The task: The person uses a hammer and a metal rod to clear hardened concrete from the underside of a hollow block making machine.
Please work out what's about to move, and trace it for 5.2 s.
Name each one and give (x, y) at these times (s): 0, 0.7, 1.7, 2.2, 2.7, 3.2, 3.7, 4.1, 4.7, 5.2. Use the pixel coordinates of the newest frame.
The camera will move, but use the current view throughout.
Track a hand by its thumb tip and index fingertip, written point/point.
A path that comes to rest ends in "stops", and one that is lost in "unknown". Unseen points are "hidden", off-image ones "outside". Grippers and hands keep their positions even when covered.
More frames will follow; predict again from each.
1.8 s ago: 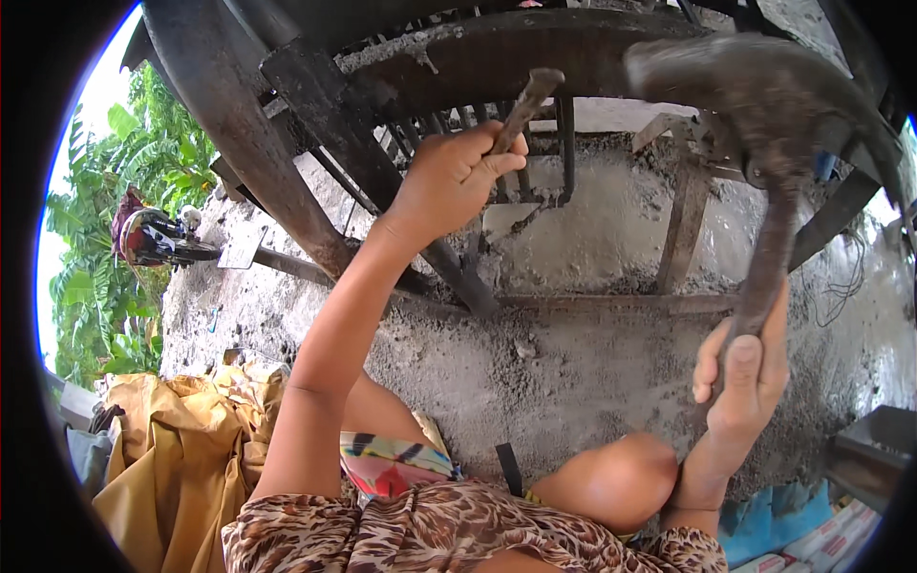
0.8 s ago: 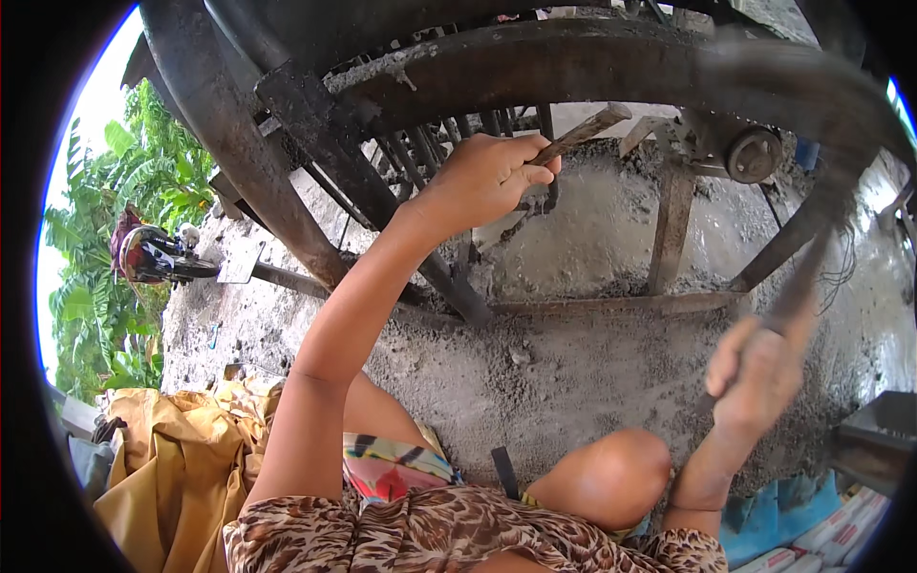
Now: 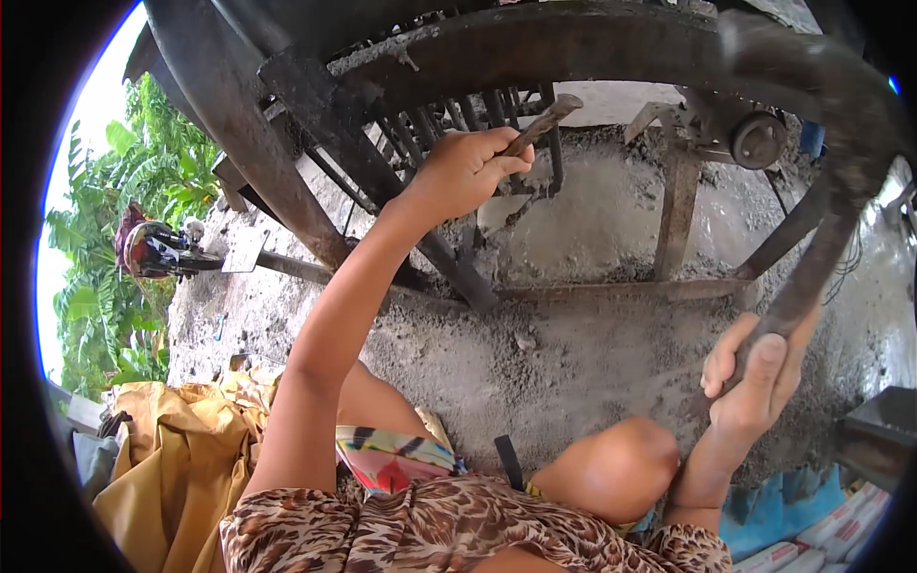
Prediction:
claw hammer: (837, 229) (809, 324) (754, 334) (734, 337) (776, 340) (773, 352) (773, 347) (766, 338) (762, 331) (782, 306)
long flat metal rod (chisel): (514, 146) (600, 253) (551, 214) (565, 246) (582, 251) (598, 230) (599, 214) (604, 209) (601, 197) (602, 187)
left hand: (519, 162)/(517, 159) (628, 267)/(614, 247) (613, 231)/(583, 228) (621, 267)/(593, 253) (622, 293)/(598, 261) (642, 260)/(612, 232) (637, 235)/(608, 217) (644, 234)/(614, 207) (640, 219)/(610, 195) (638, 205)/(604, 187)
right hand: (765, 329)/(785, 265) (771, 381)/(785, 330) unknown

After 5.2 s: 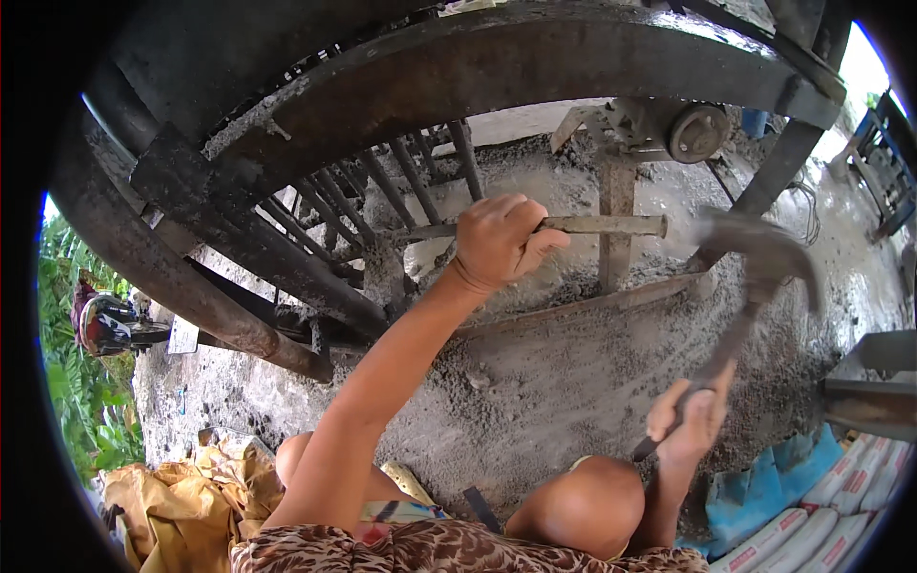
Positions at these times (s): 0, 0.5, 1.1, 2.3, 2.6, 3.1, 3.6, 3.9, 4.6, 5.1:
claw hammer: (745, 318) (725, 328) (776, 337) (711, 336) (746, 320) (705, 334) (756, 349) (744, 346) (797, 339) (728, 313)
long flat metal rod (chisel): (527, 225) (510, 228) (509, 236) (519, 226) (514, 228) (512, 246) (518, 265) (514, 257) (490, 214) (476, 216)
left hand: (570, 239)/(530, 223) (552, 238)/(519, 225) (556, 253)/(511, 234) (559, 238)/(520, 225) (553, 237)/(514, 225) (556, 253)/(518, 238) (557, 284)/(524, 257) (548, 270)/(514, 249) (517, 210)/(500, 217) (505, 214)/(489, 217)
right hand: (719, 390)/(727, 339) (700, 394)/(721, 340) (727, 406)/(739, 354) (692, 398)/(718, 345) (728, 404)/(740, 350) (686, 395)/(699, 346) (726, 406)/(733, 368) (712, 406)/(719, 365) (734, 401)/(757, 343) (690, 394)/(722, 336)

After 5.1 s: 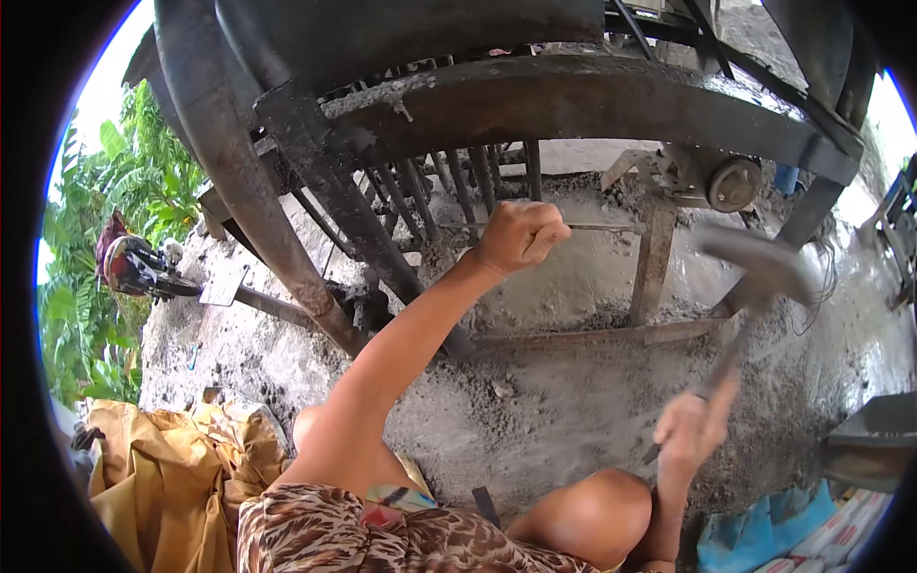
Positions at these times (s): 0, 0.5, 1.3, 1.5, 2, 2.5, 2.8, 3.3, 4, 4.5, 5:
claw hammer: (744, 332) (694, 334) (774, 400) (764, 397) (747, 385) (682, 350) (663, 345) (684, 342) (730, 419) (744, 408) (726, 384)
long flat metal rod (chisel): (542, 225) (540, 232) (551, 249) (536, 243) (533, 241) (518, 239) (508, 233) (508, 236) (523, 271) (519, 253) (501, 238)
left hand: (568, 226)/(551, 229) (565, 230)/(548, 232) (570, 258)/(548, 249) (561, 241)/(536, 244) (554, 238)/(535, 243) (538, 235)/(523, 238) (523, 225)/(512, 232) (524, 234)/(513, 235) (539, 290)/(518, 268) (537, 262)/(521, 252) (529, 251)/(505, 235)
right hand: (706, 399)/(737, 354) (670, 391)/(698, 347) (712, 438)/(739, 382) (711, 438)/(738, 380) (699, 426)/(721, 375) (657, 399)/(678, 357) (654, 392)/(672, 352) (651, 392)/(668, 351) (668, 442)/(686, 387) (674, 417)/(670, 403) (674, 413)/(693, 363)

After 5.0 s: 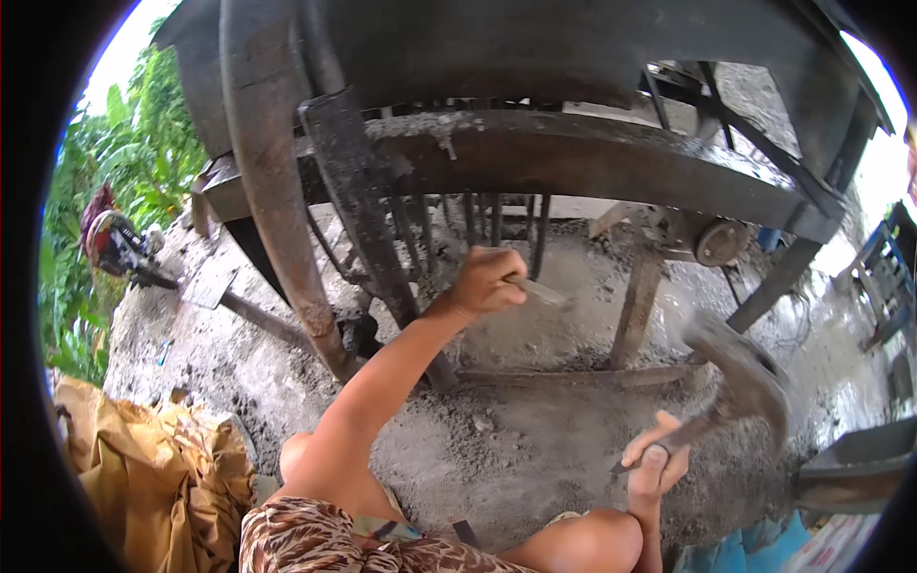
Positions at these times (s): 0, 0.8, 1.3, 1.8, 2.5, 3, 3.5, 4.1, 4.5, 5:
claw hammer: (709, 421) (635, 390) (695, 420) (688, 425) (558, 385) (626, 372) (628, 389) (589, 388) (585, 393) (561, 430)
long flat metal rod (chisel): (509, 279) (515, 281) (523, 280) (514, 278) (511, 275) (513, 282) (510, 287) (513, 300) (512, 320) (500, 333)
left hand: (534, 295)/(512, 277) (530, 281)/(531, 276) (531, 277)/(532, 274) (531, 277)/(527, 274) (526, 270)/(524, 270) (527, 279)/(526, 277) (522, 282)/(525, 281) (513, 295)/(525, 295) (516, 321)/(524, 317) (513, 350)/(527, 347)
right hand: (663, 446)/(679, 403) (628, 422)/(623, 408) (663, 425)/(639, 396) (629, 418)/(625, 409) (566, 413)/(577, 412) (621, 400)/(623, 406) (616, 411)/(617, 410) (584, 409)/(595, 407) (577, 414)/(590, 413) (555, 444)/(564, 446)

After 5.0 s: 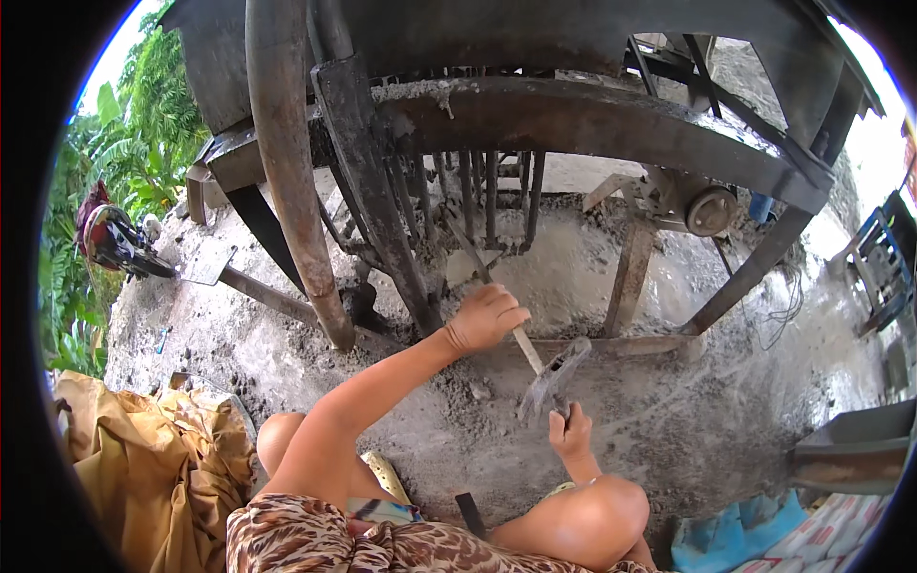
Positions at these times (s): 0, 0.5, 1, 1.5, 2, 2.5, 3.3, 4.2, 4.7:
claw hammer: (557, 394) (615, 392) (564, 391) (569, 405) (568, 401) (557, 402) (526, 317) (503, 346) (494, 322)
long flat metal rod (chisel): (496, 297) (525, 287) (494, 256) (503, 274) (489, 263) (469, 256) (466, 241) (454, 254) (439, 218)
left hand: (508, 313)/(522, 309) (534, 310)/(554, 303) (512, 263)/(522, 262) (534, 294)/(512, 279) (529, 280)/(497, 270) (507, 253)/(477, 253) (490, 225)/(465, 238) (483, 226)/(455, 246) (461, 186)/(441, 210)
right hand: (552, 408)/(561, 411) (602, 404)/(591, 415) (560, 408)/(568, 403) (561, 419)/(571, 411) (557, 416)/(570, 405) (549, 416)/(564, 405) (536, 350)/(568, 333) (514, 363)/(546, 349) (509, 334)/(541, 325)

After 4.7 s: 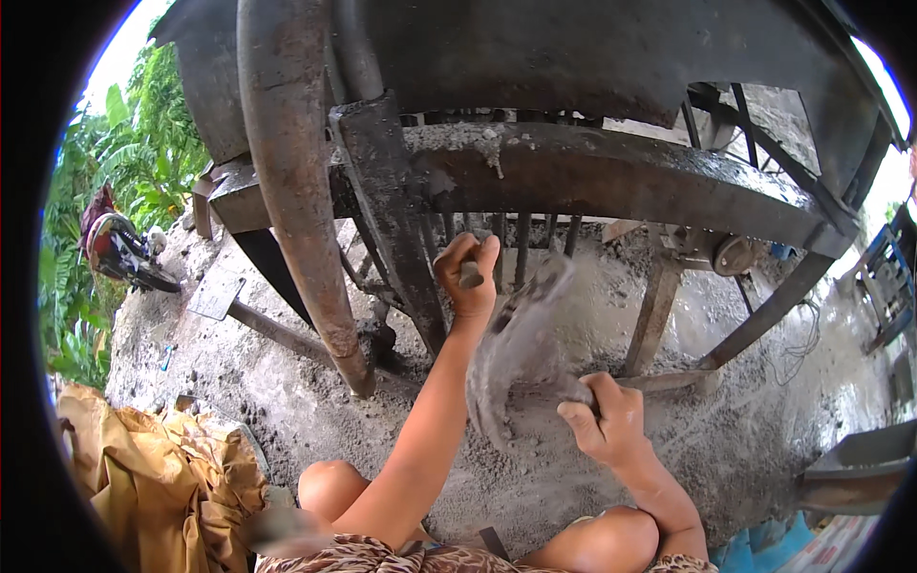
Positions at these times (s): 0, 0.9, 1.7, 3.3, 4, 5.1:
claw hammer: (534, 390) (524, 320) (602, 368) (549, 354) (555, 360) (553, 334)
long flat metal rod (chisel): (470, 271) hidden (513, 298) (382, 401) (332, 382) (362, 374)
left hand: (494, 236)/(473, 262) (488, 237)/(483, 228) (539, 284)/(514, 295) (431, 394)/(412, 423) (349, 363)/(353, 403) (360, 353)/(366, 394)
right hand: (551, 404)/(581, 392) (537, 362)/(575, 365) (606, 406)/(628, 410) (565, 389)/(559, 405) (529, 389)/(518, 398) (545, 365)/(540, 383)

